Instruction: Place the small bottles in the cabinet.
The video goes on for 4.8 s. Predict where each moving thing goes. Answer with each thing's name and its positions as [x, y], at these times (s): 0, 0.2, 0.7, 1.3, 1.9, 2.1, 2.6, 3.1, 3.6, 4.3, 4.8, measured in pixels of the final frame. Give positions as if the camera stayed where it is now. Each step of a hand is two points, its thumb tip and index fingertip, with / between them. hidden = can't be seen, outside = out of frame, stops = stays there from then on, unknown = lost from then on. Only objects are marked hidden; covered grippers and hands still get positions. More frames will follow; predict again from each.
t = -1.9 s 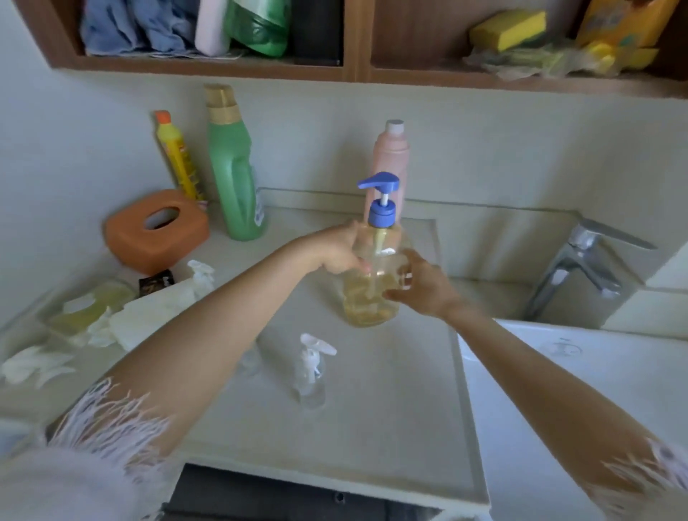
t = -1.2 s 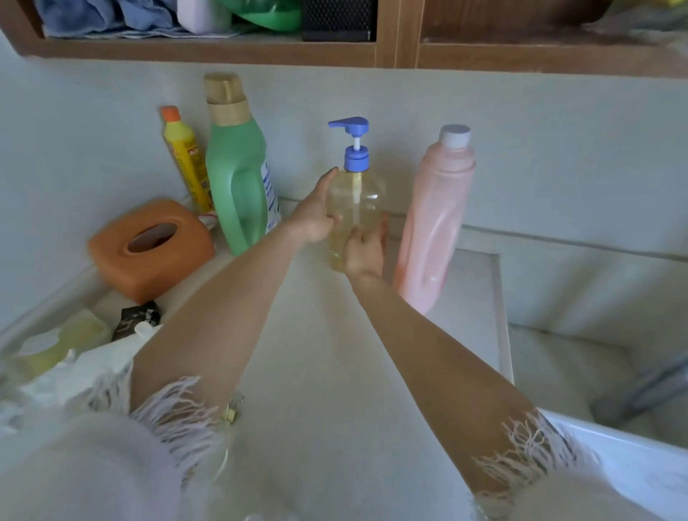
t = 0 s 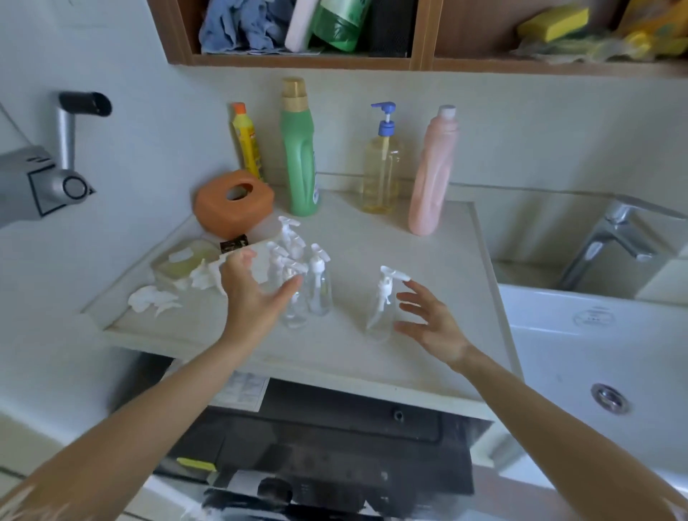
small clear pump bottle: [295, 298] [294, 298] [352, 284] outside [455, 18] [448, 11] [439, 6] [431, 10] [454, 3] [445, 17] [445, 17]
small clear pump bottle: [381, 307] [373, 301] [376, 275] outside [466, 5] outside [452, 1] outside hidden hidden hidden
left hand: [299, 279]/[258, 257] [308, 304]/[286, 288] [364, 300]/[354, 277] [511, 1]/outside [476, 17]/[450, 16] [473, 14]/[451, 15] [456, 18]/[436, 13] [444, 20]/[433, 16] [476, 20]/[459, 18] [313, 256]/[290, 220] [288, 290]/[265, 269]
right hand: [394, 325]/[400, 284] [374, 321]/[376, 288] [376, 294]/[373, 271] [484, 15]/outside [471, 29]/[445, 12] [465, 10]/[447, 1] [448, 35]/[439, 14] [454, 25]/[450, 7] outside [336, 285]/[334, 255] [317, 303]/[323, 282]

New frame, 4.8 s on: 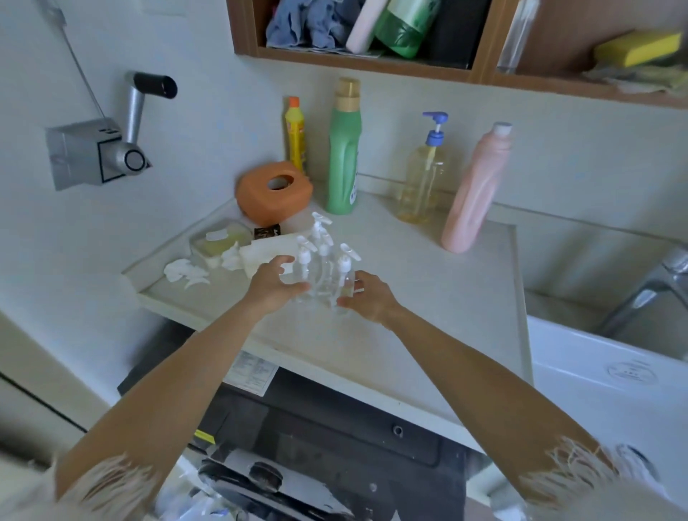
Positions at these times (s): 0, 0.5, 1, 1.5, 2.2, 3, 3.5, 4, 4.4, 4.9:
small clear pump bottle: [303, 273] [357, 258] outside [540, 19] [531, 16] [520, 26] stops
small clear pump bottle: [343, 283] [400, 258] outside [552, 18] [530, 18] hidden hidden hidden hidden outside
small clear pump bottle: [318, 234] [318, 234] [318, 234] [318, 234] [318, 234] [318, 234] [318, 234] [327, 247] [485, 105] [601, 15]
small clear pump bottle: [324, 264] [324, 264] [324, 264] [324, 264] [324, 264] [324, 264] [323, 268] [380, 252] [527, 102] [617, 11]
left hand: [311, 284]/[292, 260] [367, 267]/[353, 264] [625, 3]/[577, 31] [546, 26]/[532, 26] [537, 32]/outside [322, 200]/[320, 189] [304, 260]/[296, 233] [333, 249]/[316, 236] [493, 104]/[480, 97] outside/[594, 7]
right hand: [336, 301]/[346, 281] [394, 279]/[391, 265] [600, 16]/outside [533, 46]/[536, 38] [537, 37]/[537, 18] [353, 244]/[353, 217] [312, 278]/[327, 259] [374, 256]/[380, 247] [517, 116]/[519, 98] [599, 21]/[605, 11]

